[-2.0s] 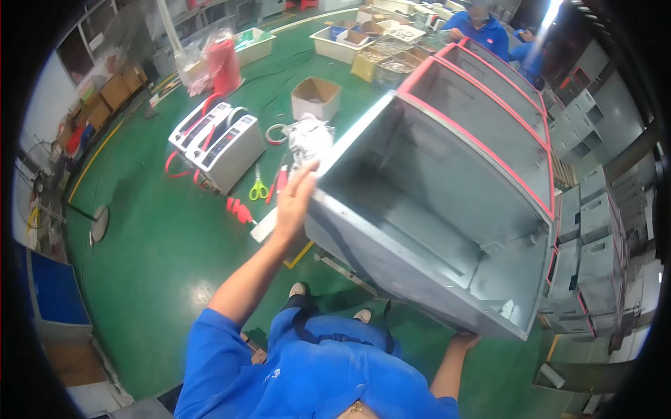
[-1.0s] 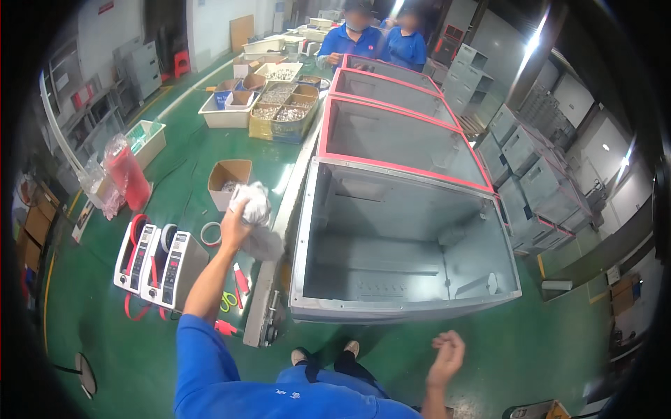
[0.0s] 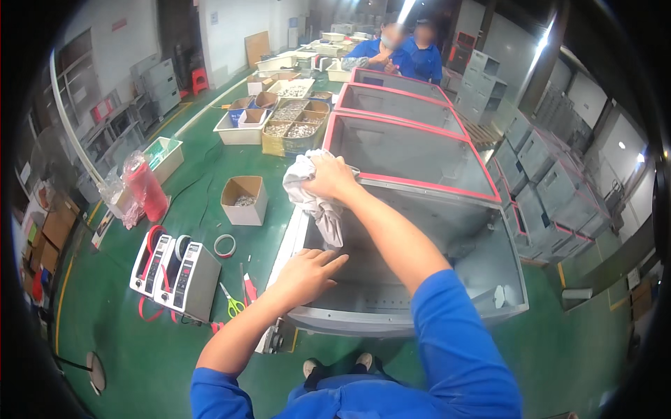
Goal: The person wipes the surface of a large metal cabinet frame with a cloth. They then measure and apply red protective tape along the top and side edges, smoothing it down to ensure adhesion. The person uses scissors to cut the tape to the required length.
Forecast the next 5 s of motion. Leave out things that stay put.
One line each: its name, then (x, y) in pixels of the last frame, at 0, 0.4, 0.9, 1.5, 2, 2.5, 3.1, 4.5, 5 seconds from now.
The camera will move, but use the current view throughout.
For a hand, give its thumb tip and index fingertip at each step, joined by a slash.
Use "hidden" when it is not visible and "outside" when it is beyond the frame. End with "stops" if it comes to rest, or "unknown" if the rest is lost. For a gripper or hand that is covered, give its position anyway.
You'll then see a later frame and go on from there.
white cloth: (317, 191) (430, 214) (495, 194) (498, 278) (496, 302) (306, 287) (235, 208) hidden hidden
left hand: (331, 284)/(344, 256) (327, 288)/(340, 262) (326, 288)/(336, 261) (321, 285)/(327, 262) (322, 284)/(328, 260) (283, 243)/(289, 218) (202, 249)/(207, 222) (253, 274)/(244, 257) (240, 281)/(235, 266)
right hand: (305, 185)/(314, 161) (436, 204)/(443, 185) (505, 181)/(510, 172) (523, 289)/(517, 277) (507, 323)/(522, 302) (311, 334)/(329, 302) (194, 264)/(194, 225) (511, 306)/(519, 295) (510, 311)/(516, 298)

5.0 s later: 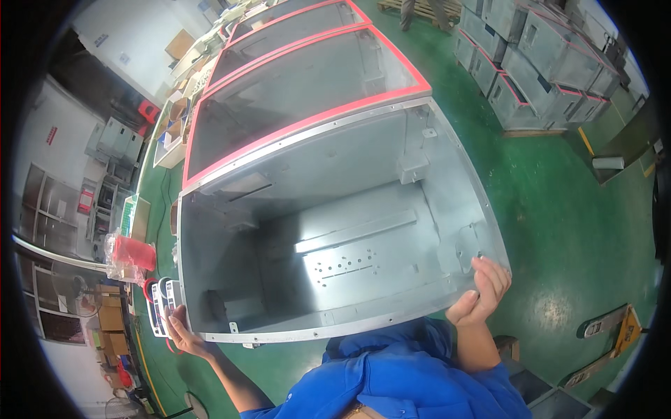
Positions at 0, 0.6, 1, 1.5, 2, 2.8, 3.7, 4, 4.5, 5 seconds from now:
large grey metal cabinet frame: (338, 230) (335, 224) (319, 223) (324, 221) (335, 210) (332, 216) stops
red tape strip: hidden hidden hidden hidden hidden hidden (188, 346) (214, 381) (244, 402) (263, 393)
left hand: (170, 319)/(167, 307) (171, 315)/(169, 303) (174, 315)/(172, 303) (177, 313)/(177, 299) (180, 301)/(179, 288) (297, 371)/(296, 363) (183, 351)/(187, 351) (220, 400)/(224, 402) (257, 405)/(258, 404) (258, 393)/(258, 386)
right hand: (472, 291)/(480, 271) (472, 284)/(479, 264) (411, 187)/(398, 160) (406, 125)/(385, 107) (416, 123)/(401, 102) (411, 372)/(421, 371) (305, 377)/(297, 370) (267, 382)/(259, 376) (241, 407)/(227, 401) (272, 397)/(274, 392)

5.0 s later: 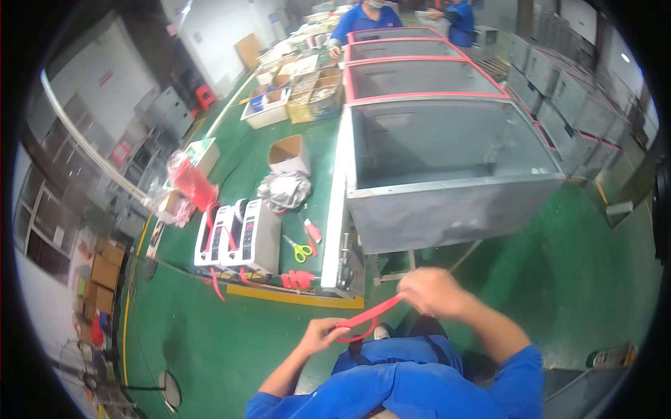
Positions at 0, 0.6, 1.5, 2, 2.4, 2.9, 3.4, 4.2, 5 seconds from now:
red tape strip: (369, 314) (467, 222) (496, 171) (487, 169) (488, 182) (487, 185) stops
left hand: (346, 329)/(347, 320) (321, 243)/(320, 241) (338, 189)/(335, 189) (299, 173)/(299, 172) (295, 186)/(296, 189) (303, 188)/(304, 189) (302, 194)/(301, 194) (306, 192)/(307, 192) (302, 199)/(303, 199)
right hand: (402, 297)/(406, 291) (552, 209)/(550, 204) (564, 162)/(564, 162) (560, 162)/(557, 165) (560, 169)/(559, 173) (558, 174)/(557, 177) (559, 173)/(560, 176) (559, 174)/(560, 176) (560, 170)/(557, 167)

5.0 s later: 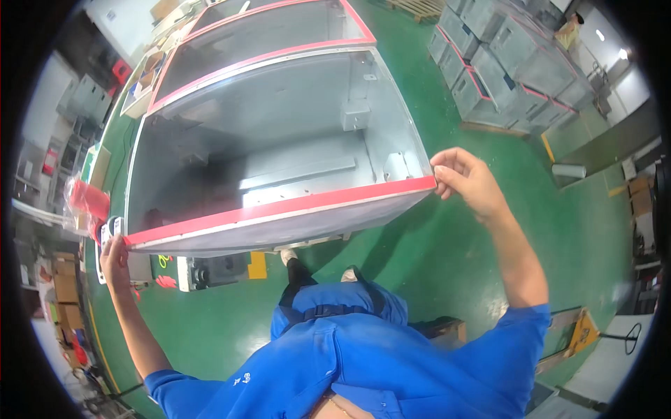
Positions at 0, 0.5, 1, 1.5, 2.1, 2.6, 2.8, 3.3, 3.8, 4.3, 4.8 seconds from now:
red tape strip: (278, 208) (268, 211) (260, 213) (270, 214) (260, 216) (277, 210) (247, 217) (238, 219) (225, 223) (207, 228) (191, 232)
right hand: (435, 169)/(433, 161) (435, 173)/(435, 166) (436, 174)/(436, 167) (435, 173)/(435, 166) (434, 173)/(436, 164) (438, 175)/(442, 159) (414, 198)/(415, 169) (382, 213)/(378, 182) (382, 212)/(378, 181) (306, 231)/(290, 203) (311, 228)/(294, 199)

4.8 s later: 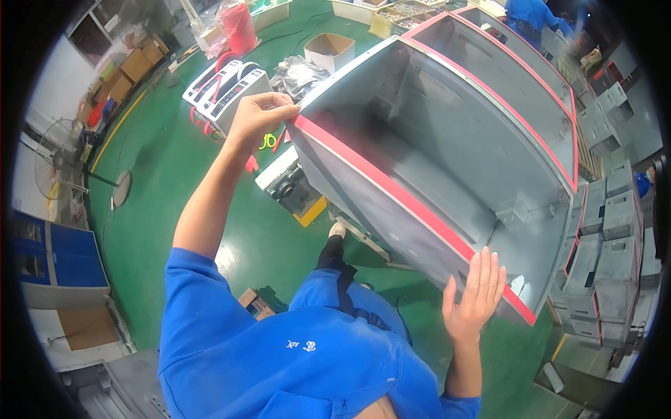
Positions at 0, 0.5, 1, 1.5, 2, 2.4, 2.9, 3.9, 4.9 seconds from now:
large grey metal cabinet frame: (435, 173) (435, 173) (435, 173) (435, 173) (435, 173) (435, 173) (435, 173) (435, 173) (441, 185)
red tape strip: (409, 201) (401, 195) (389, 187) (375, 177) (368, 174) (368, 174) (369, 175) (353, 152) (460, 230)
left hand: (296, 110)/(293, 112) (296, 113)/(292, 116) (301, 113)/(297, 116) (304, 114)/(298, 118) (306, 116)/(301, 119) (306, 115)/(301, 119) (306, 115)/(302, 104) (290, 113)/(298, 100) (309, 94)/(332, 96)
right hand: (457, 278)/(478, 255) (404, 235)/(416, 202) (403, 229)/(412, 196) (373, 214)/(381, 178) (355, 194)/(357, 157) (356, 193)/(358, 156) (358, 193)/(357, 157) (282, 155)/(296, 134) (535, 320)/(547, 312)

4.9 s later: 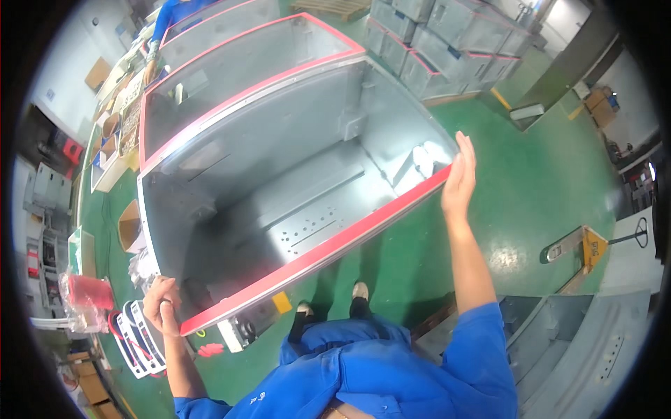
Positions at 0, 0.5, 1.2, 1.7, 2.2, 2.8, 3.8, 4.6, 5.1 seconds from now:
large grey metal cabinet frame: (294, 189) (286, 196) (290, 193) (300, 222) (318, 205) (314, 199) (327, 217) (336, 216) (394, 231)
red tape strip: (327, 249) (320, 269) (279, 298) (322, 336) (382, 282) (374, 280) (396, 303) (413, 278) (475, 283)
left hand: (166, 307)/(172, 282) (197, 312)/(199, 291) (191, 290)/(185, 260) (234, 355)/(219, 332) (235, 356)/(222, 334) (235, 355)/(224, 330) (225, 380)/(236, 340) (199, 318)/(217, 306) (289, 230)/(325, 235)
right hand: (465, 156)/(464, 138) (454, 164)/(457, 146) (263, 338)/(264, 326) unknown

